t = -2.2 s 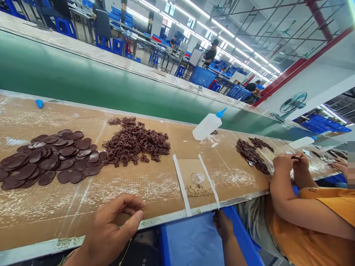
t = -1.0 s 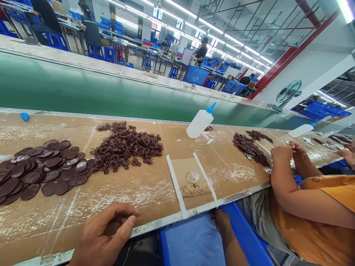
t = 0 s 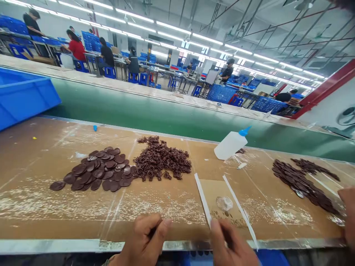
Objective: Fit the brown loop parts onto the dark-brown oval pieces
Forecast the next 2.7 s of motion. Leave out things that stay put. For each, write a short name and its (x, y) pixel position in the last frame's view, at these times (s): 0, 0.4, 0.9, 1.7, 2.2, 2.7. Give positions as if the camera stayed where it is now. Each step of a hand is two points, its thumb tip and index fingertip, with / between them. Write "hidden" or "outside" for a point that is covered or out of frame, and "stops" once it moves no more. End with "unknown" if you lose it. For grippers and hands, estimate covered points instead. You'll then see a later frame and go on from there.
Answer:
brown loop part: hidden (182, 180) (187, 203) (245, 211) (236, 202) (235, 203)
left hand: (167, 220)/(159, 250) (107, 185)/(114, 176) (115, 185)/(119, 184) (130, 197)/(134, 199) stops
right hand: (216, 223)/(212, 225) (179, 179)/(180, 177) (185, 205)/(190, 211) (247, 208)/(249, 209) (238, 201)/(238, 200) (235, 199)/(237, 199)

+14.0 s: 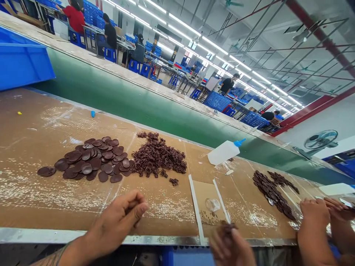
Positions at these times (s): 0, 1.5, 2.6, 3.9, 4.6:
brown loop part: hidden (224, 206) (224, 206) hidden (231, 219)
left hand: (150, 202)/(143, 213) (143, 200)/(138, 213) (144, 200)/(139, 211) (142, 200)/(139, 212) (143, 203)/(138, 215)

